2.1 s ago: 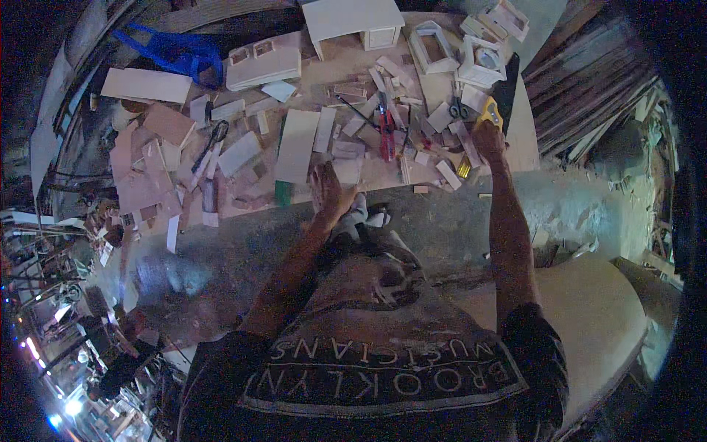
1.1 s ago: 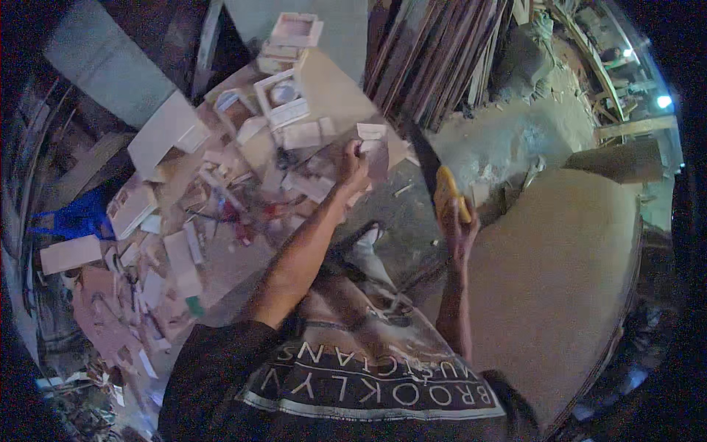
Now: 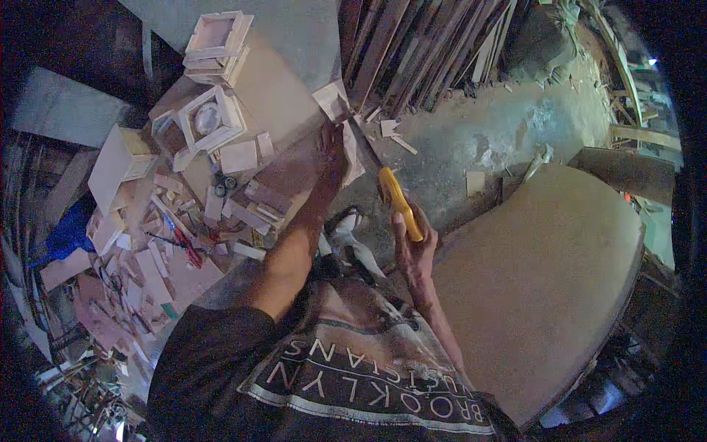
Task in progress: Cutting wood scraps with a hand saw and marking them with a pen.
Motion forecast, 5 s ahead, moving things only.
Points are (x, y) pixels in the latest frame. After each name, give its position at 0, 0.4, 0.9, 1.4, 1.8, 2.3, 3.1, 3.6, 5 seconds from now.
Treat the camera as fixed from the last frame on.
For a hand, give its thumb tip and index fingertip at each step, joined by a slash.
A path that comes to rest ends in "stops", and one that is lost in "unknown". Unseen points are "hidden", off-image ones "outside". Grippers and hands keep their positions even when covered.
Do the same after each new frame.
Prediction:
hand saw with yellow handle: (386, 176) (373, 191) (377, 196) (362, 164) (365, 159) (367, 161) (378, 174) (369, 163) (356, 126)
left hand: (340, 144)/(336, 127) (335, 136)/(330, 126) (338, 141)/(335, 131) (335, 136)/(334, 128) (336, 141)/(336, 130) (333, 134)/(330, 125) (333, 133)/(330, 121) (332, 130)/(328, 118) (336, 135)/(330, 121)
right hand: (394, 214)/(402, 198) (387, 232)/(391, 215) (387, 230)/(392, 212) (378, 210)/(381, 196) (381, 202)/(384, 186) (387, 203)/(386, 187) (399, 217)/(400, 199) (386, 202)/(385, 185) (383, 161)/(380, 151)

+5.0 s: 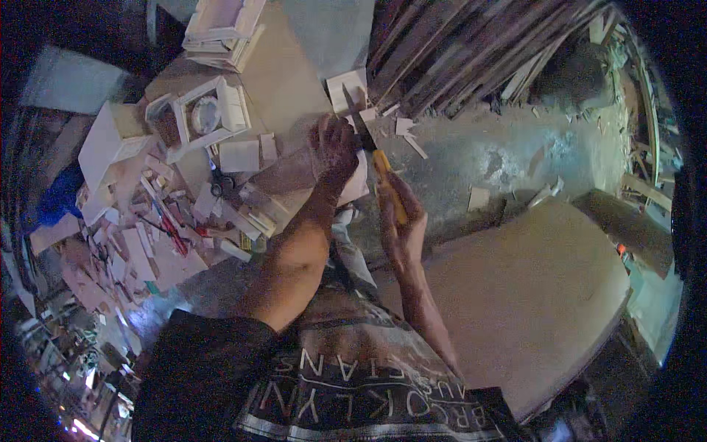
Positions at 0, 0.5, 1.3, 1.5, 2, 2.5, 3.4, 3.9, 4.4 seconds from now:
hand saw with yellow handle: (376, 154) (380, 164) (383, 170) (382, 170) (382, 196) (387, 217) (383, 184) (387, 186) (389, 201)
right hand: (395, 204)/(395, 187) (392, 205)/(392, 188) (387, 210)/(387, 192) (388, 215)/(391, 197) (381, 240)/(387, 218) (386, 266)/(393, 244) (391, 237)/(390, 220) (396, 239)/(399, 221) (402, 248)/(403, 231)

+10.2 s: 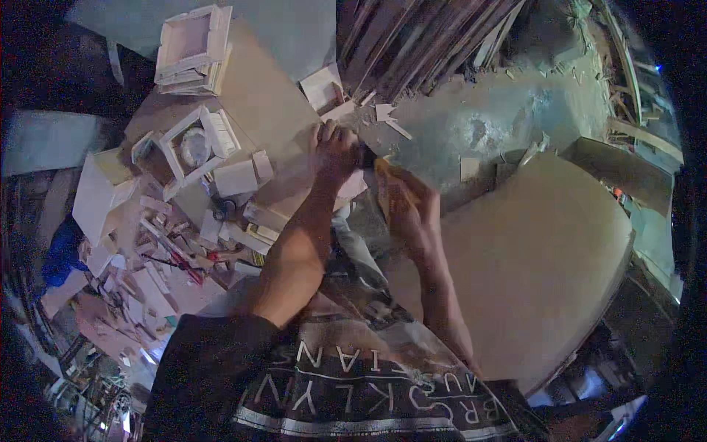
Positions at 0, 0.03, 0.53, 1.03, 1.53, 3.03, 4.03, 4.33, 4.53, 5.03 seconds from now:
hand saw with yellow handle: (378, 168) (380, 171) (377, 171) (377, 181) (381, 181) (375, 183) (386, 185) (388, 187) (391, 187) (384, 180)
right hand: (402, 191)/(396, 182) (402, 194)/(397, 183) (396, 194)/(392, 183) (394, 195)/(393, 182) (398, 197)/(394, 184) (393, 198)/(388, 190) (405, 190)/(402, 179) (413, 187)/(404, 176) (426, 179)/(415, 174) (418, 161)/(408, 158)

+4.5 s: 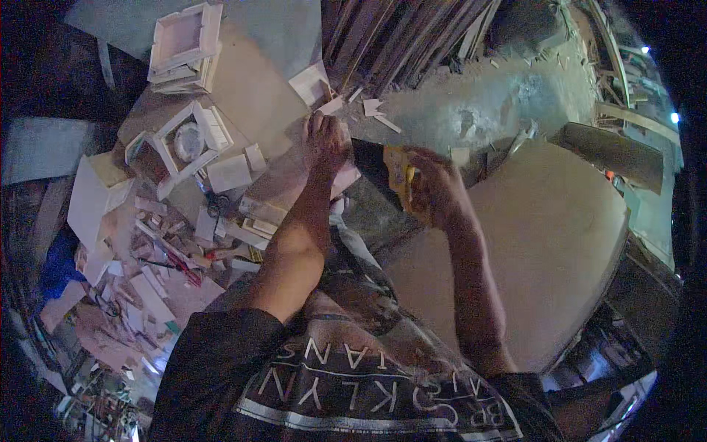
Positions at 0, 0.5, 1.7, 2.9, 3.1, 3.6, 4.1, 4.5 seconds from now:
hand saw with yellow handle: (387, 169) (380, 163) (402, 150) (394, 141) (397, 153) (394, 176) (409, 152) hidden
thin flat wood piece: (346, 172) (343, 168) (331, 157) (316, 158) (325, 164) (311, 168) (286, 171) (304, 258)
left hand: (344, 133)/(334, 119) (343, 136)/(335, 116) (347, 172)/(324, 150) (303, 171)/(293, 158) (300, 172)/(295, 159) (300, 184)/(288, 170) (298, 189)/(278, 180) (316, 270)/(299, 255)
right hand: (420, 159)/(410, 157) (412, 142)/(402, 141) (412, 148)/(412, 145) (407, 137)/(405, 140) (403, 147)/(400, 148) (409, 181)/(410, 171) (403, 138)/(392, 135) (320, 139)/(309, 141)

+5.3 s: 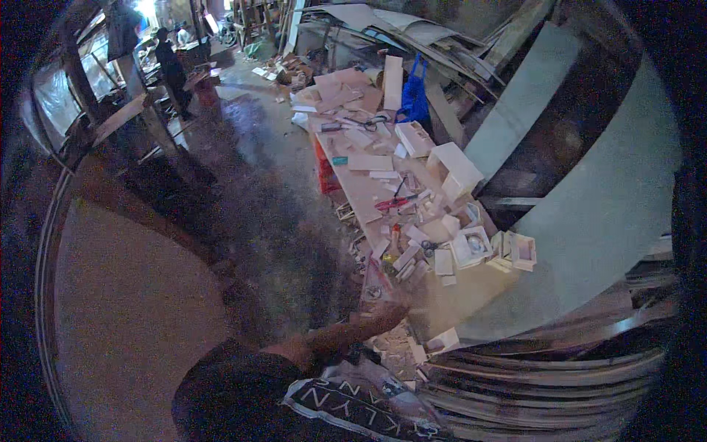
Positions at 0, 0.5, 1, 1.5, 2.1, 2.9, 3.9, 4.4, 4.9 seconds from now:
hand saw with yellow handle: hidden hidden (414, 393) (396, 403) (426, 388) (405, 389) (446, 345) (434, 338) (405, 333)
thin flat wood piece: (407, 294) (409, 288) (409, 283) (390, 280) (414, 298) (423, 333) (427, 331) (432, 337) (426, 335)
left hand: (395, 304)/(403, 292) (414, 306)/(418, 294) (393, 291)/(400, 276) (386, 288)/(389, 274) (400, 286)/(407, 290) (429, 323)/(444, 317) (452, 326)/(458, 323) (438, 326)/(445, 328) (430, 323)/(442, 327)
right hand: (437, 295)/(438, 287) (439, 307)/(443, 298) (417, 396)/(425, 390) (404, 399)/(408, 409) (420, 399)/(427, 399) (396, 401)/(394, 402) (431, 352)/(430, 359) (415, 342)/(414, 347) (378, 329)/(386, 340)

